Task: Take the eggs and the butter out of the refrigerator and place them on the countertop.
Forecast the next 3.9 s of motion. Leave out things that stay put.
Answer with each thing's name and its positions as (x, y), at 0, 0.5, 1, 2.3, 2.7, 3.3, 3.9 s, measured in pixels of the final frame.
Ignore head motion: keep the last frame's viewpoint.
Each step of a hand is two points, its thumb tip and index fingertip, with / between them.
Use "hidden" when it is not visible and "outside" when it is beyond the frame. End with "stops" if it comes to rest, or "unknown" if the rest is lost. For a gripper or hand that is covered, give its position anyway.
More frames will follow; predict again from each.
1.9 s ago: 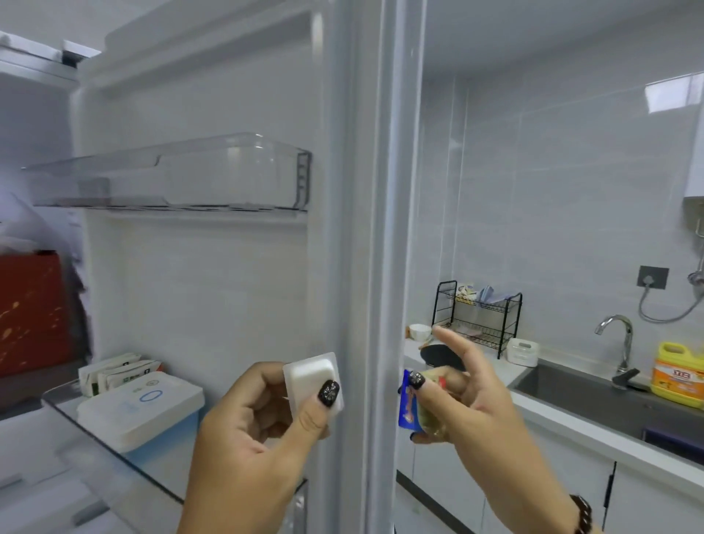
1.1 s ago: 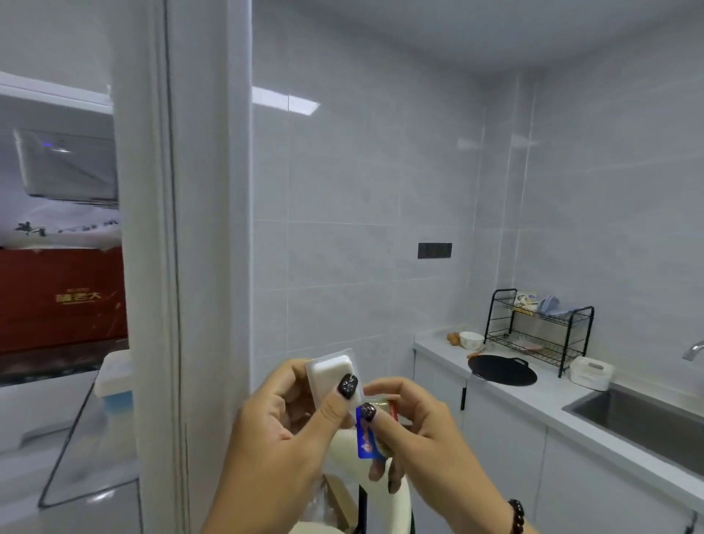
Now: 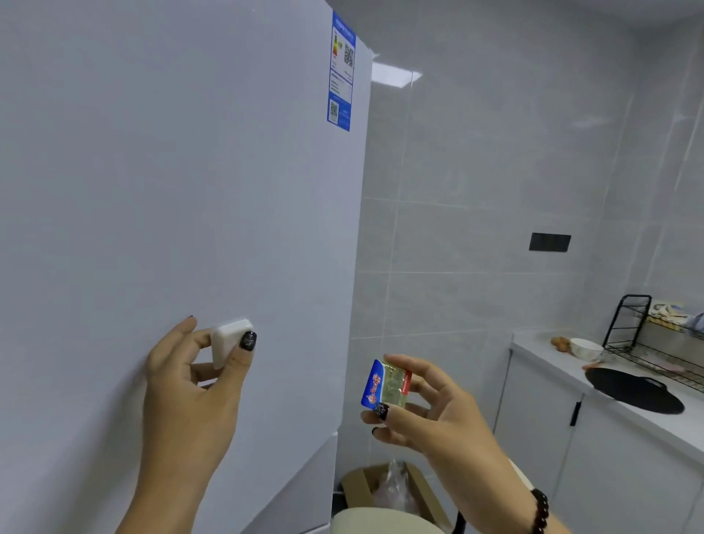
white refrigerator door: (176, 270) (195, 253) (195, 253) hidden hidden hidden hidden
small butter tub with blue and gold lid: (231, 341) (314, 372) (473, 428) outside (635, 367) (595, 349) (550, 349)
small butter tub with blue and gold lid: (386, 386) (393, 369) (548, 421) outside outside (656, 340) (578, 331)
left hand: (253, 336)/(246, 330) (316, 378)/(318, 362) (480, 416)/(492, 413) outside (656, 357)/(653, 346) (611, 332)/(609, 329) (556, 332)/(558, 329)
right hand: (381, 416)/(378, 365) (385, 397)/(391, 353) (542, 441)/(541, 402) outside (697, 361)/(703, 350) (647, 345)/(651, 340) (570, 331)/(575, 331)

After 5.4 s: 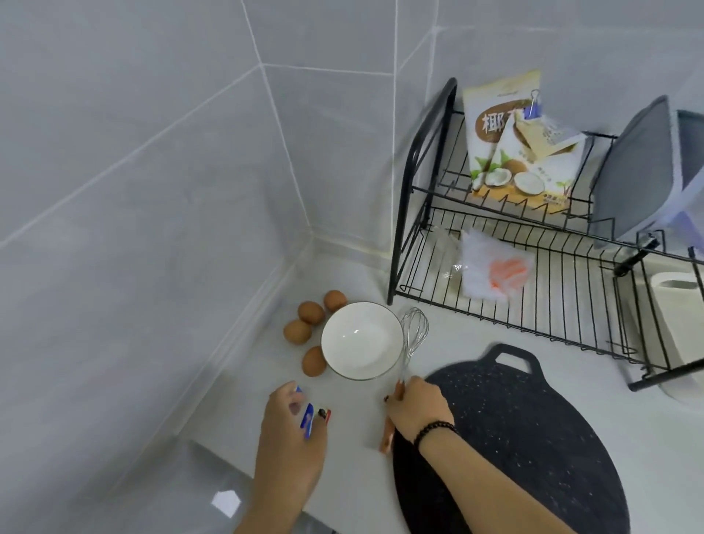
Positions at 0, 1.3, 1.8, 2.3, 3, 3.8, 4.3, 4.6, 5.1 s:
small butter tub with blue and gold lid: (308, 418) hidden (287, 395) stops
wire whisk with orange handle: (401, 377) (396, 345) stops
round black griddle pan: (509, 462) (509, 462) (509, 462) (509, 462) (490, 482) (546, 475) (510, 422) stops
left hand: (323, 410)/(298, 381) (320, 352)/(328, 335) (333, 347)/(342, 326) (518, 424)/(539, 420) (520, 384)/(519, 347) (471, 378)/(465, 353) (431, 389)/(419, 358) (430, 387)/(413, 359) (427, 394)/(412, 361)
right hand: (393, 394)/(402, 398) (426, 342)/(416, 340) (430, 342)/(423, 323) (541, 461)/(537, 439) outside outside (632, 418)/(619, 421) (621, 408)/(611, 414) (623, 418)/(626, 412)

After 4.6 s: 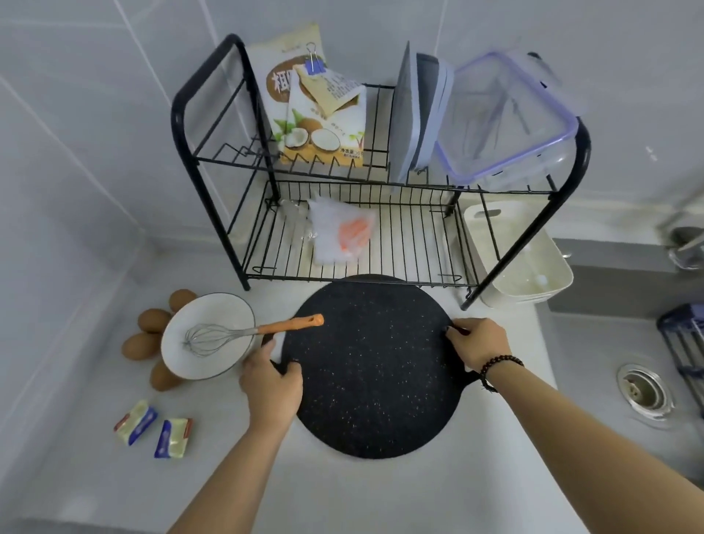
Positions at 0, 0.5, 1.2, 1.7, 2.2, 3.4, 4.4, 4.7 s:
brown egg: (184, 301) (184, 301) (184, 301) (173, 301) (183, 300) (163, 367) (172, 371) (143, 369)
brown egg: (154, 320) (154, 320) (154, 320) (153, 320) (171, 317) (131, 360) (116, 366) (127, 379)
brown egg: (141, 346) (141, 346) (142, 344) (143, 343) hidden (119, 392) (102, 397) (97, 410)
left hand: (292, 362)/(274, 340) (290, 370)/(273, 342) (136, 344)/(136, 326) (150, 343)/(154, 316) (164, 332)/(155, 301) (136, 363)/(125, 347) (123, 369)/(111, 352) (134, 395)/(118, 362)
right hand: (451, 328)/(447, 336) (454, 336)/(458, 330) (320, 249)/(310, 236) (157, 295)/(155, 281) (178, 300)/(181, 293) (170, 388)/(165, 350) (179, 374)/(207, 366) (200, 384)/(213, 380)

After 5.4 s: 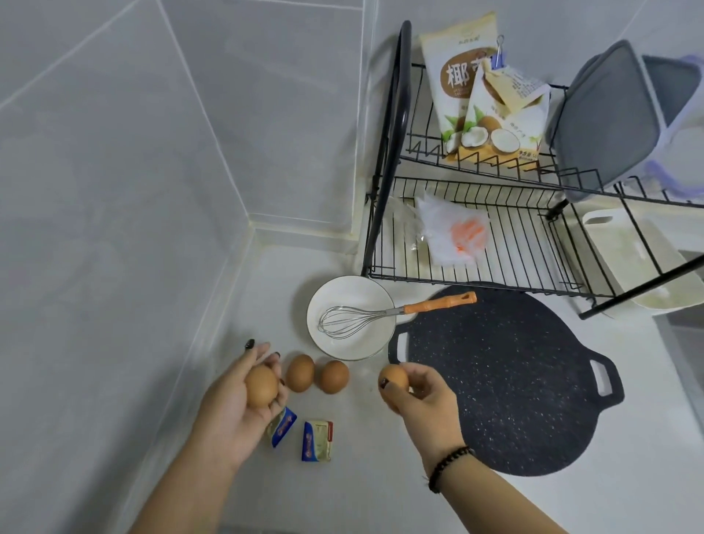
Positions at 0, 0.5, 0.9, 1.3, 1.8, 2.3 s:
small butter tub with blue and gold lid: (280, 425) (280, 425) (280, 425) (280, 425) (278, 425) (309, 418)
small butter tub with blue and gold lid: (317, 440) (317, 440) (317, 440) (317, 440) (322, 439) (355, 431)
brown egg: (394, 381) (376, 376) (372, 374) (366, 376) stops
brown egg: (261, 386) (262, 363) (268, 366) stops
left hand: (271, 346)/(272, 345) (279, 382)/(274, 350) (279, 381)/(279, 337) (272, 389)/(257, 339) (293, 447)/(274, 403) (326, 438)/(300, 403)
right hand: (381, 388)/(393, 372) (365, 373)/(383, 361) (360, 372)/(377, 360) (368, 382)/(388, 363) (316, 473)/(318, 436) (349, 468)/(355, 433)

